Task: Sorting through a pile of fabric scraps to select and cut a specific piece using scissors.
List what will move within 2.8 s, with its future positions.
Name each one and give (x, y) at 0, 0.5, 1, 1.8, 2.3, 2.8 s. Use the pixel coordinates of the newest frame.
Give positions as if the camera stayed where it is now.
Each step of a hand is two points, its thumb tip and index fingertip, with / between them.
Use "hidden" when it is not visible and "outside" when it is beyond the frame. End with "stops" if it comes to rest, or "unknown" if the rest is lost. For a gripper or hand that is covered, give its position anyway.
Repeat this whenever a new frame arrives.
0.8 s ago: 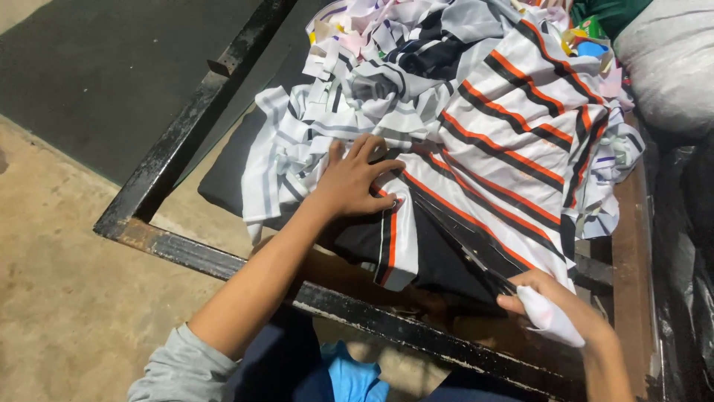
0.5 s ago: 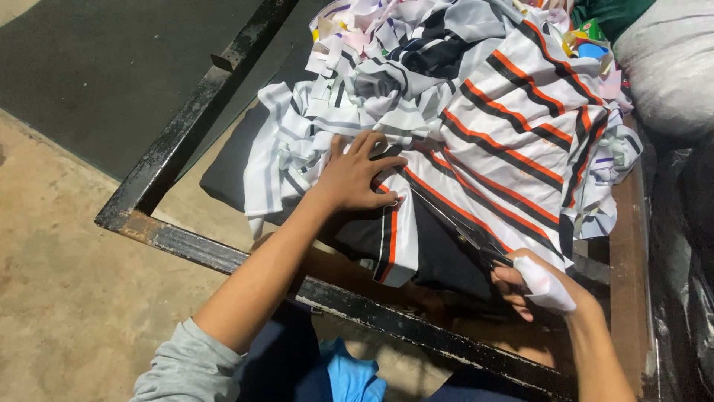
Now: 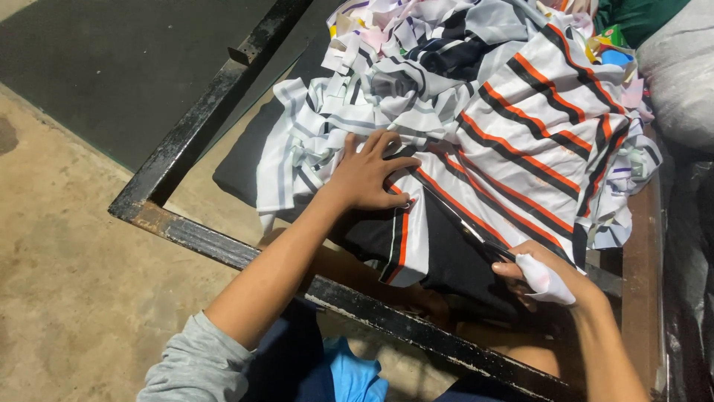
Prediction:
black scissors with cloth-wrapped handle: (486, 248) (490, 245) (489, 241) (487, 237) (482, 229) (484, 230)
right hand: (487, 267)/(529, 279) (490, 268)/(536, 273) (488, 263)/(531, 277) (485, 259)/(533, 271) (483, 249)/(522, 255) (481, 248)/(519, 260)

